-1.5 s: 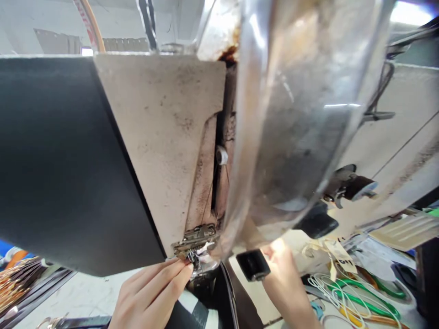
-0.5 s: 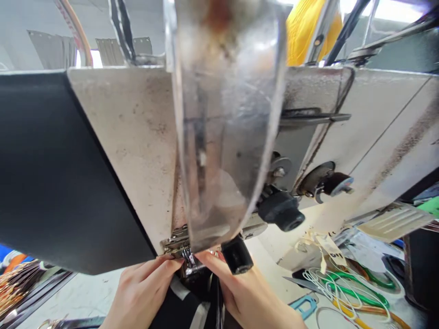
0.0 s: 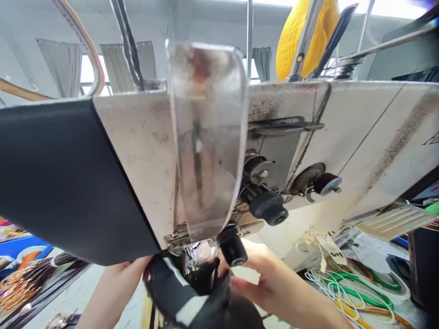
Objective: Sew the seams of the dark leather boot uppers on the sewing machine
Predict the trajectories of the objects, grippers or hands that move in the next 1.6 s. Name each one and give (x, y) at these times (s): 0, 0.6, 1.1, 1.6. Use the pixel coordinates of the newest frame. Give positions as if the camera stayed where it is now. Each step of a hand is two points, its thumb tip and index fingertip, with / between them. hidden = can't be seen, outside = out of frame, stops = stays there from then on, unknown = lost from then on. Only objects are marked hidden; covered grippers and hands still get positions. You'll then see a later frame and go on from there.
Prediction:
dark leather boot upper: (199, 302) (177, 327) outside (196, 326)
right hand: (226, 281)/(217, 286) (203, 303)/(194, 310) (196, 283)/(198, 295) (206, 275)/(202, 276)

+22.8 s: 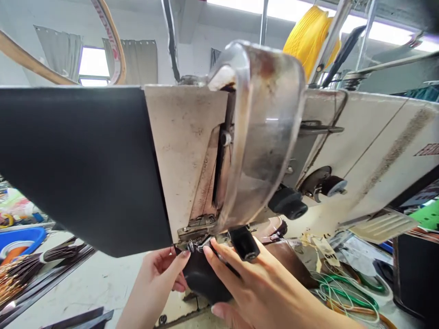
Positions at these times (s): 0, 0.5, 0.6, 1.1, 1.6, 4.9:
dark leather boot upper: (213, 274) (206, 280) (206, 282) (206, 280) (205, 283) (200, 291)
left hand: (191, 248)/(184, 264) (194, 248)/(187, 257) (198, 252)/(186, 253) (193, 248)/(189, 258) (189, 247)/(188, 256) (191, 250)/(179, 295)
right hand: (215, 291)/(207, 256) (223, 292)/(204, 255) (222, 285)/(204, 251) (219, 282)/(203, 248) (217, 284)/(201, 249) outside/(197, 300)

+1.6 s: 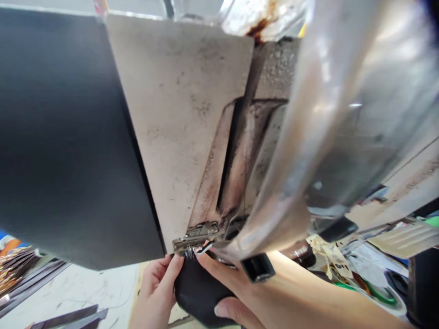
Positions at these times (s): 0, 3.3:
dark leather boot upper: (202, 292) (197, 301)
left hand: (187, 251)/(185, 259) (189, 254)/(174, 303)
right hand: (217, 295)/(200, 257) outside/(194, 312)

